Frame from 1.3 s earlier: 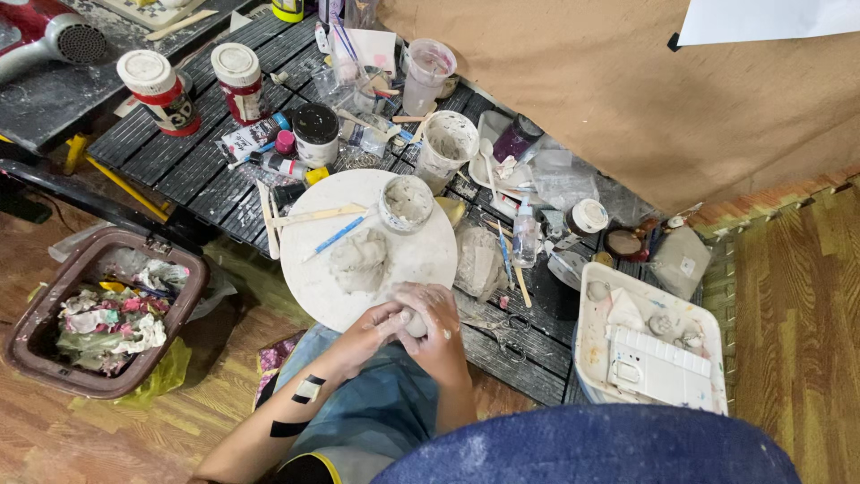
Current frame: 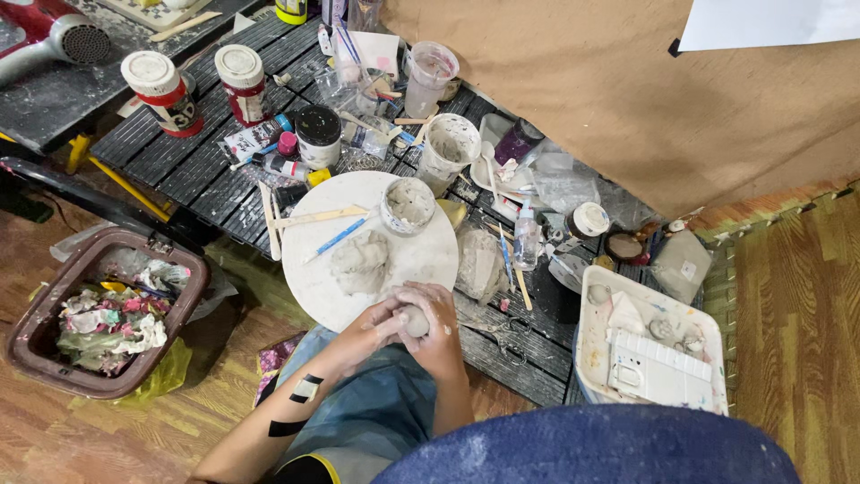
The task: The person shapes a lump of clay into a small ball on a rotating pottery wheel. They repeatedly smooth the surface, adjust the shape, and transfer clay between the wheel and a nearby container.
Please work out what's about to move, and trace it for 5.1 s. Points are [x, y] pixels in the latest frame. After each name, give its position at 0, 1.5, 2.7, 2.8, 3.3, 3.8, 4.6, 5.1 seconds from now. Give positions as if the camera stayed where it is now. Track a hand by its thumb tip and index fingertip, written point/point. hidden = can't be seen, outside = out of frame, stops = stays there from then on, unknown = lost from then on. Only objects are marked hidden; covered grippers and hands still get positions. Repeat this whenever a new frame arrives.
smooth gray clay ball: [415, 321] [397, 278] [423, 270] [422, 273] [418, 284] [420, 279] [425, 271] [425, 271]
left hand: [405, 315]/[418, 310] [372, 279]/[385, 263] [363, 273]/[355, 247] [363, 275]/[354, 247] [363, 274]/[354, 243] [364, 273]/[356, 249] stops
right hand: [395, 318]/[401, 294] [392, 290]/[404, 260] [418, 293]/[440, 251] [416, 291]/[440, 250] [406, 292]/[419, 258] [381, 265]/[386, 250] [388, 270]/[396, 253] [389, 270]/[395, 260]

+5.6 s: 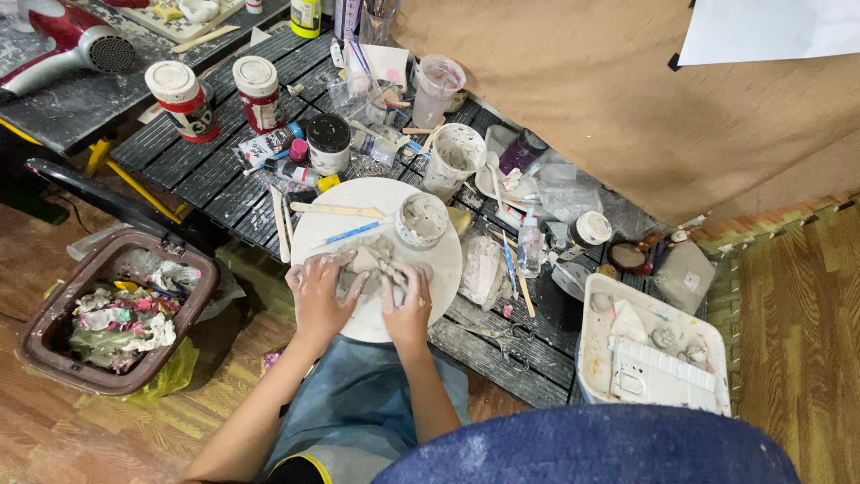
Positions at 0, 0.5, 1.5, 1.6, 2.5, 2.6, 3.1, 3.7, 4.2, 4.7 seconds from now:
small gray clay piece: hidden [398, 286] [397, 303] [404, 312] [393, 301] hidden hidden hidden [363, 315] [429, 306]
left hand: [364, 279]/[350, 255] [362, 284]/[350, 262] [357, 281]/[337, 244] [357, 281]/[345, 249] [354, 271]/[372, 254] [368, 285]/[380, 264] [356, 286]/[395, 265] [325, 341]/[351, 259] [327, 265]/[380, 250] [356, 291]/[351, 260]
right hand: [387, 279]/[395, 266] [394, 286]/[400, 275] [382, 301]/[386, 285] [386, 305]/[390, 295] [384, 316]/[407, 261] [366, 331]/[385, 262] [376, 340]/[395, 258] [339, 351]/[394, 274] [354, 322]/[359, 302] [424, 302]/[425, 294]

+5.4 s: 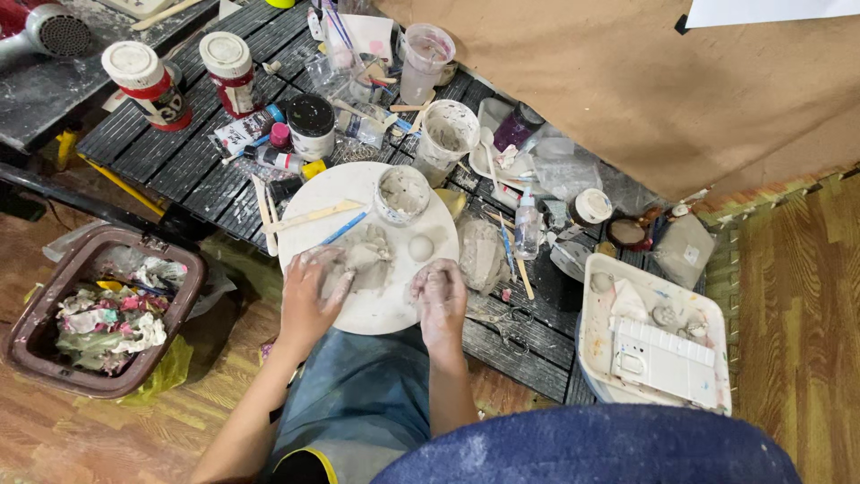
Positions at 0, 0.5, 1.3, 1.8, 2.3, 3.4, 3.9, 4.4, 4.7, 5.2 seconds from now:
small gray clay piece: [435, 282] [400, 288] [387, 300] [324, 271] [326, 269] [348, 289] [331, 280] [316, 278] [330, 269] [327, 280]
left hand: [350, 279]/[341, 256] [386, 299]/[391, 281] [382, 310]/[380, 295] [337, 282]/[328, 261] [333, 278]/[328, 258] [354, 291]/[349, 287] [341, 284]/[340, 268] [325, 278]/[322, 272] [328, 277]/[333, 257] [336, 286]/[325, 267]
right hand: [432, 280]/[432, 270] [406, 289]/[395, 280] [399, 298]/[399, 295] [381, 272]/[380, 265] [374, 270]/[379, 252] [358, 294]/[362, 281] [378, 269]/[376, 261] [369, 262]/[369, 252] [375, 262]/[371, 241] [367, 265]/[369, 247]

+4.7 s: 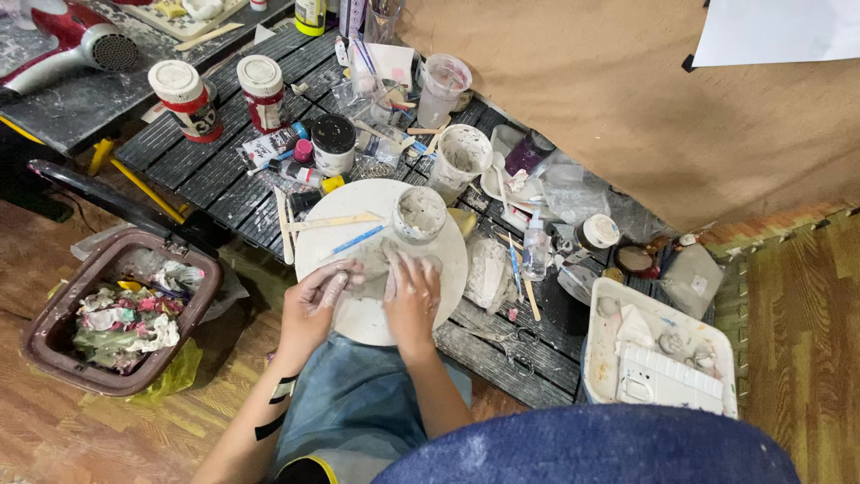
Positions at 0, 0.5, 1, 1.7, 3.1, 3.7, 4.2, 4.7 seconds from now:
small gray clay piece: [348, 276] [344, 286] [369, 284] [323, 275] [368, 300] [418, 295] [464, 290] [437, 285]
left hand: [345, 282]/[351, 264] [352, 292]/[343, 273] [360, 286]/[367, 272] [330, 280]/[319, 259] [335, 245]/[386, 232] [370, 285]/[409, 247] [406, 244]/[458, 254] [405, 240]/[448, 231]
right hand: [391, 271]/[388, 251] [383, 274]/[386, 256] [370, 298]/[372, 288] [375, 269]/[376, 261] [360, 311]/[363, 298] [374, 297]/[403, 234] [451, 277]/[457, 259] [430, 290]/[438, 279]

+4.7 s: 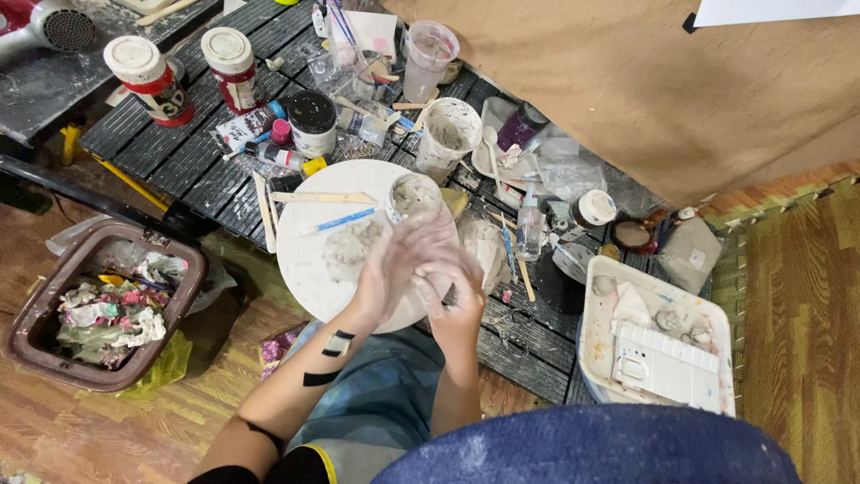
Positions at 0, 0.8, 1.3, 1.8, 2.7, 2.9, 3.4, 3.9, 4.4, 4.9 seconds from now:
small gray clay piece: [423, 273] [366, 253] [335, 238] [372, 266] [378, 267] [382, 268] [381, 277] [383, 275] [387, 277] [381, 272]
left hand: [387, 228]/[433, 217] [366, 264]/[363, 245] [337, 249]/[330, 229] [365, 278]/[366, 256] [370, 279]/[378, 258] [375, 282]/[379, 258] [376, 284]/[381, 263] [378, 286]/[383, 267] [380, 287]/[380, 268] [371, 286]/[373, 264]
right hand: [416, 278]/[424, 267] [381, 261]/[392, 242] [354, 269]/[369, 229] [375, 270]/[372, 261] [382, 277]/[385, 254] [384, 271]/[380, 265] [383, 281]/[381, 265] [395, 278]/[381, 266] [394, 278]/[390, 273] [394, 269]/[390, 254]

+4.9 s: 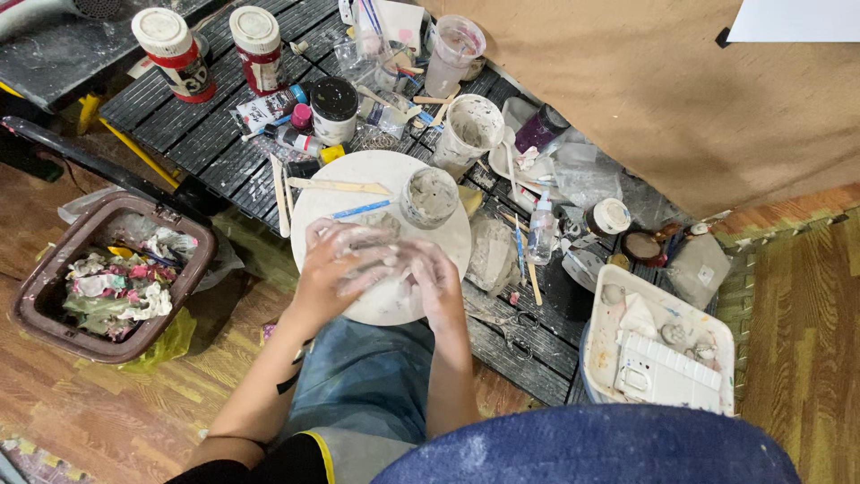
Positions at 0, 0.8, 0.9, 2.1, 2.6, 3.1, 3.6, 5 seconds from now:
small gray clay piece: [395, 261] [324, 241] [344, 253] [302, 246] [344, 259] [333, 244] [340, 237] [360, 259]
left hand: [386, 274]/[390, 252] [312, 251]/[333, 244] [337, 261]/[352, 252] [287, 250]/[311, 242] [342, 267]/[354, 253] [333, 248]/[343, 239] [308, 231]/[329, 222] [334, 258]/[357, 249]
right hand: [408, 259]/[404, 244] [383, 246]/[387, 216] [388, 242]/[395, 220] [379, 245]/[381, 223] [375, 250]/[376, 238] [385, 239]/[383, 227] [368, 254]/[371, 228] [373, 266]/[373, 253]

